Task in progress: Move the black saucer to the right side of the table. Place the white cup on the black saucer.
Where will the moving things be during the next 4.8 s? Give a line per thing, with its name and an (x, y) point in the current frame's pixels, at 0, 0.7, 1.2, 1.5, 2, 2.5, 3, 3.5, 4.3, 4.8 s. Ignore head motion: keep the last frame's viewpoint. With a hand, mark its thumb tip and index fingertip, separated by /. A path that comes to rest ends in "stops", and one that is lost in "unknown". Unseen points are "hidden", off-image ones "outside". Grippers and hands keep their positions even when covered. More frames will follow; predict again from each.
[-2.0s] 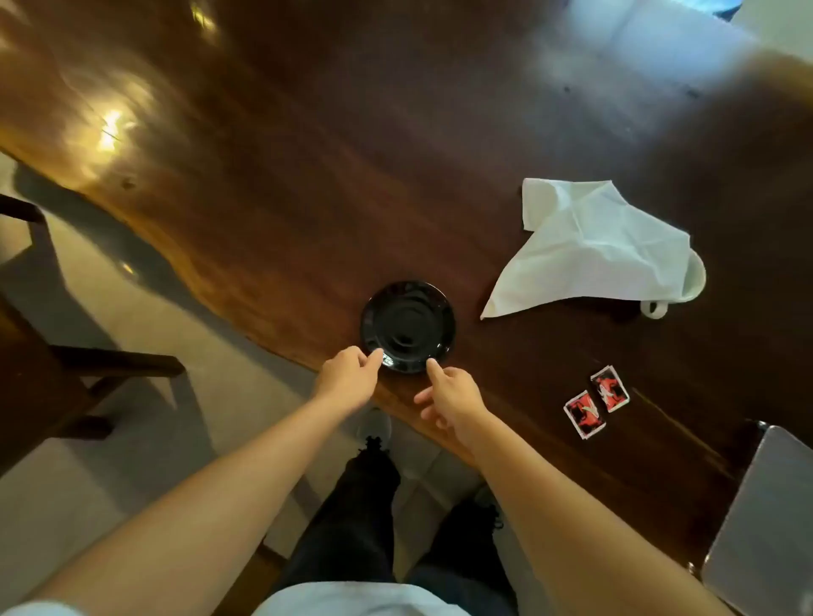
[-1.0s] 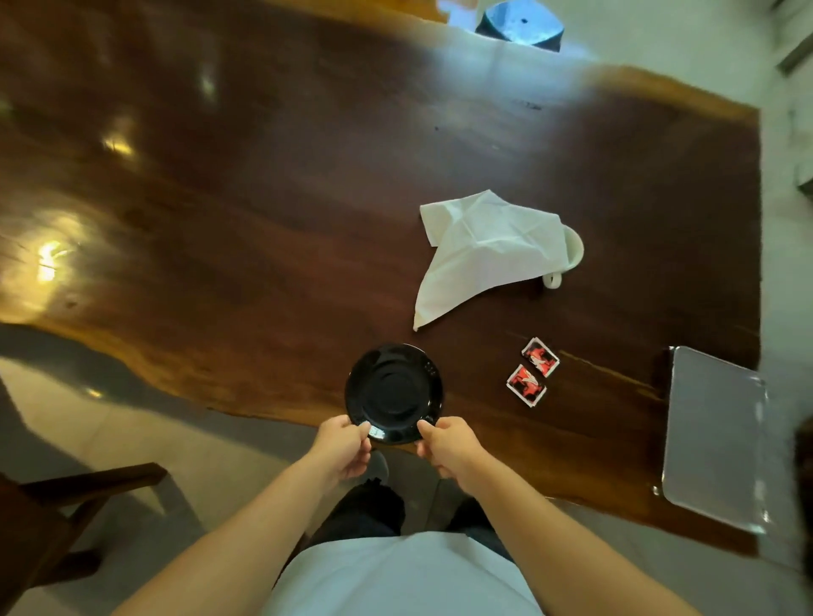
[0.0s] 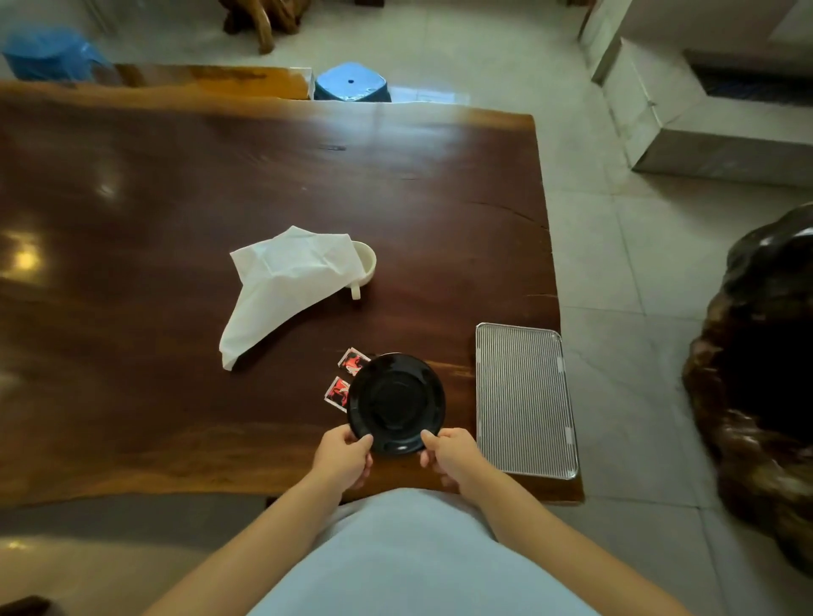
black saucer: (396, 403) (395, 382) (419, 392) (424, 387) (428, 386) (432, 381) stops
left hand: (367, 437)/(371, 446) (374, 415)/(377, 425) (395, 409)/(398, 419) (402, 405)/(405, 419) (416, 420)/(417, 427) (410, 420)/(405, 425) (395, 430)/(397, 437) (369, 460)/(375, 470) (306, 415)/(308, 420) (317, 367)/(300, 359)
right hand: (424, 431)/(422, 452) (430, 399)/(429, 417) (447, 412)/(447, 420) (454, 410)/(451, 416) (452, 415)/(447, 421) (453, 411)/(451, 415) (447, 411)/(443, 419) (437, 433)/(432, 442) (359, 415)/(355, 422) (366, 359)/(377, 353)

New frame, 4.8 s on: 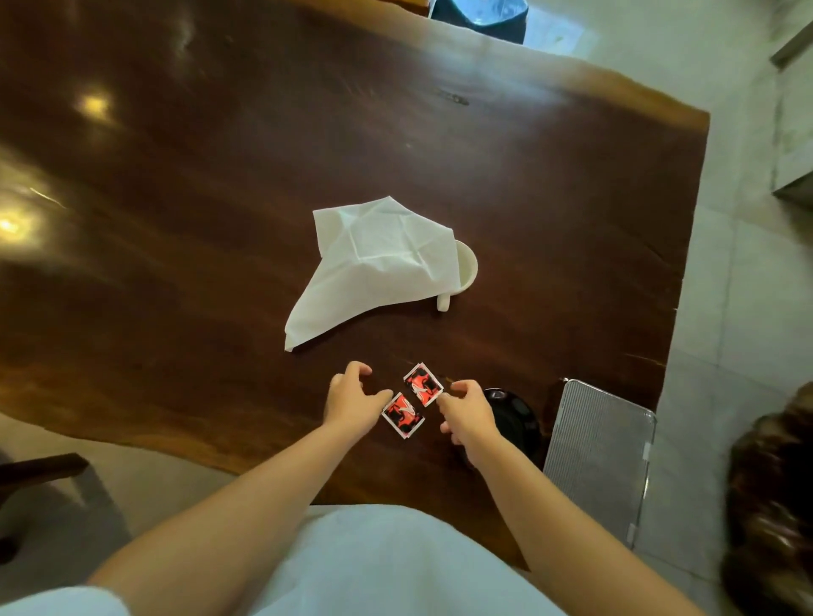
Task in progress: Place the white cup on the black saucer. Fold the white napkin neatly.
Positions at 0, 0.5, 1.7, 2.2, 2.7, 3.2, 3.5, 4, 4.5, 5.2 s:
white cup: (461, 269) (461, 269) (432, 335) (468, 421) (513, 433) (511, 434) (511, 433) (503, 435) stops
left hand: (386, 388)/(369, 369) (391, 373)/(371, 340) (423, 330)/(417, 339) (451, 425)/(455, 392) (491, 442)/(494, 409) (494, 432)/(486, 400) (493, 432)/(480, 403) (446, 392)/(445, 390) (355, 317)/(342, 295) (310, 313)/(315, 305)
right hand: (441, 395)/(452, 386) (420, 366)/(437, 340) (425, 359)/(430, 371) (457, 463)/(453, 462) (502, 474)/(500, 477) (498, 472)/(499, 478) (503, 473)/(499, 475) (538, 421)/(526, 425) (434, 327)/(443, 307) (418, 308)/(423, 303)

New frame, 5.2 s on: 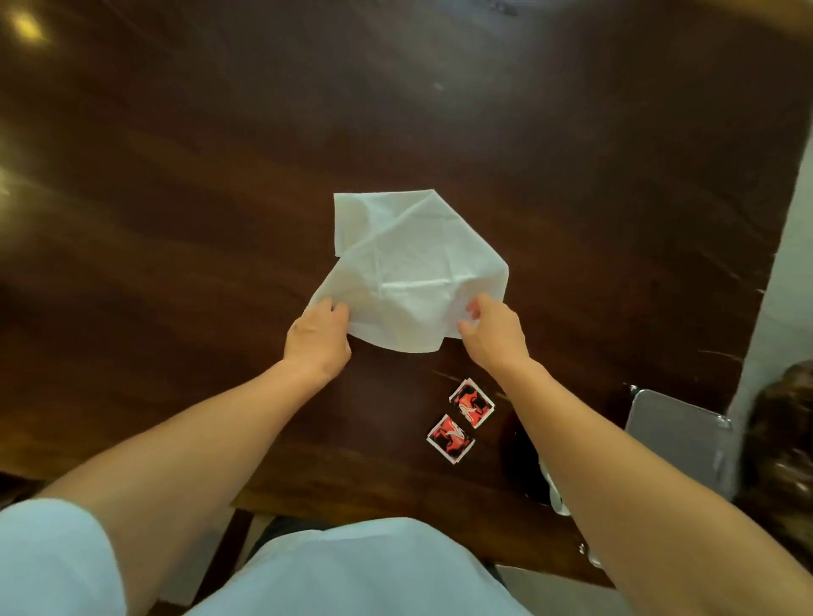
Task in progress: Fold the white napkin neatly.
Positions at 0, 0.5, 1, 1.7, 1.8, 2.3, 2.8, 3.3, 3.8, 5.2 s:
white napkin: (409, 271) (388, 392) (388, 422) (214, 43) (222, 100) (276, 321) (279, 313) (272, 350) (271, 358) (251, 384)
left hand: (337, 331)/(341, 320) (407, 442)/(410, 430) (233, 405)/(257, 388) unknown
right hand: (467, 320)/(469, 309) (426, 413)/(420, 394) (563, 408)/(537, 408) (691, 26)/(639, 26) (582, 155)/(545, 147) (434, 392)/(416, 399) (404, 270)/(422, 246) (409, 347)/(442, 326) (382, 454)/(387, 453) (253, 372)/(259, 361)

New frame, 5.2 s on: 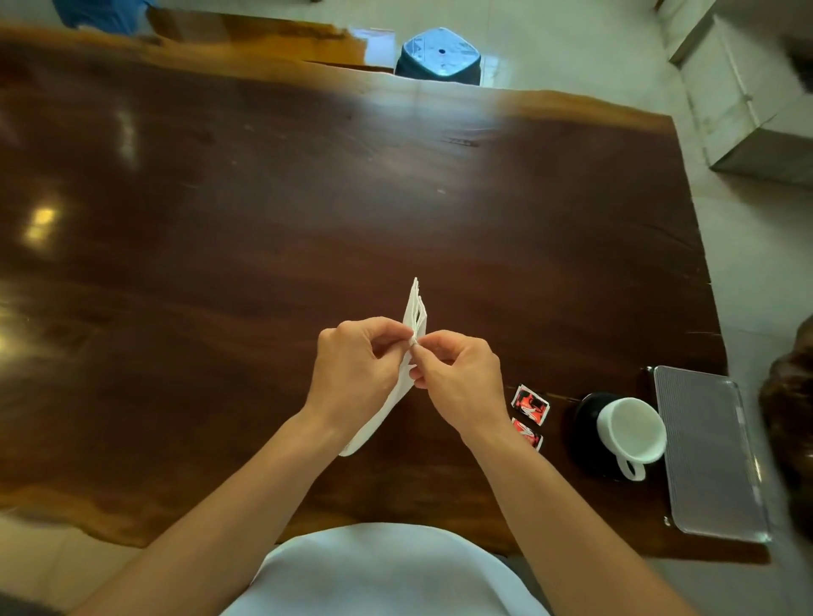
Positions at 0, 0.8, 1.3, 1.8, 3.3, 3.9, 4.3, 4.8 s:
white napkin: (401, 362) (413, 385) (435, 377) (459, 371) (399, 391) (395, 396) (394, 401) (397, 425)
left hand: (408, 342)/(411, 326) (401, 393)/(399, 359) (365, 416)/(370, 355) (396, 393)/(405, 378) (352, 356)/(351, 362) (338, 375)/(335, 388) (339, 394)/(316, 402) (337, 411)/(339, 419)
right hand: (413, 341)/(409, 340) (439, 366)/(428, 372) (483, 354)/(489, 360) (507, 348)/(510, 355) (470, 366)/(463, 375) (451, 399)/(458, 398) (438, 423)/(444, 424) (442, 436)/(449, 435)

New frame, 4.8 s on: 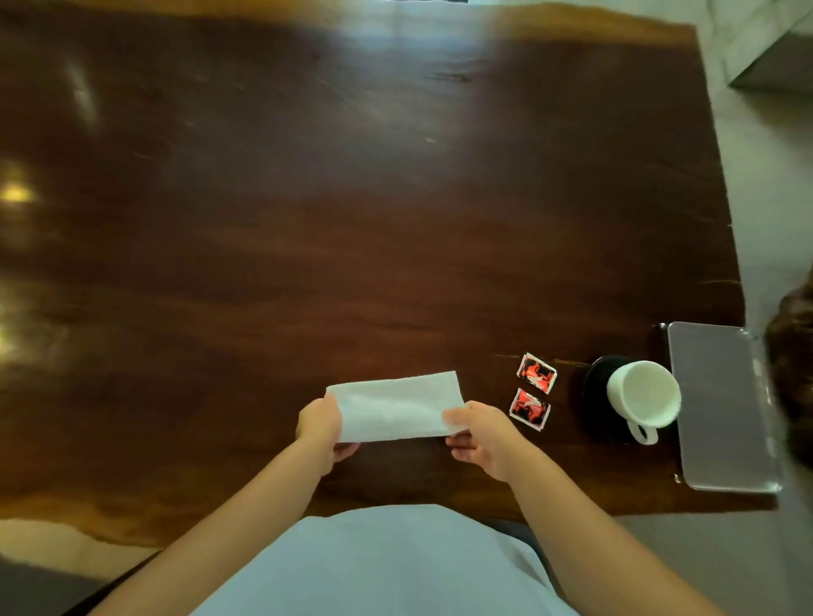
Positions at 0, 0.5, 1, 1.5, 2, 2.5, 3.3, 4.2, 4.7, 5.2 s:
white napkin: (396, 408) (382, 422) (404, 382) (393, 408) (414, 376) (457, 350) (414, 381) (435, 396) (430, 397) (471, 447)
left hand: (333, 398)/(336, 404) (345, 360)/(358, 370) (339, 347)/(366, 358) (407, 383)/(392, 396) (368, 367)/(371, 365) (414, 365)/(415, 331) (394, 330)/(420, 324) (443, 352)/(439, 351) (445, 364)/(446, 349) (467, 390)/(441, 371)
right hand: (444, 417)/(452, 414) (443, 403)/(453, 408) (468, 387)/(418, 418) (422, 386)/(395, 395) (479, 336)/(471, 328) (494, 315)/(485, 285) (441, 384)/(417, 323) (444, 380)/(438, 331) (436, 418)/(408, 399) (521, 374)/(490, 387)

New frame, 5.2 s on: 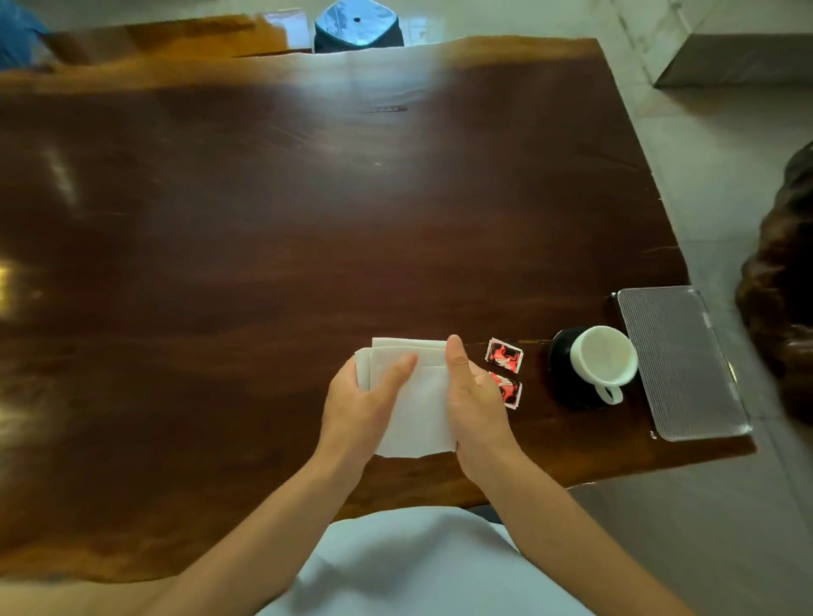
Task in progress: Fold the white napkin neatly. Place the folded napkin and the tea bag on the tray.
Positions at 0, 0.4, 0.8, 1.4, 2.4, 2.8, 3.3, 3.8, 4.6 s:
white napkin: (414, 398) (426, 399) (442, 390) (508, 417) (706, 373) (671, 320) (661, 313) stops
left hand: (411, 354)/(390, 346) (405, 328)/(400, 349) (418, 308)/(414, 326) (519, 360)/(497, 364) (762, 403)/(729, 375) (697, 339)/(672, 332) (682, 329)/(672, 317) (549, 309)/(547, 299) (511, 393)/(485, 371)
right hand: (455, 332)/(431, 349) (455, 346)/(448, 350) (463, 340)/(452, 345) (542, 371)/(532, 382) (765, 380)/(741, 370) (734, 331)/(722, 326) (720, 330)/(706, 323) (647, 285)/(635, 282) (517, 354)/(483, 337)

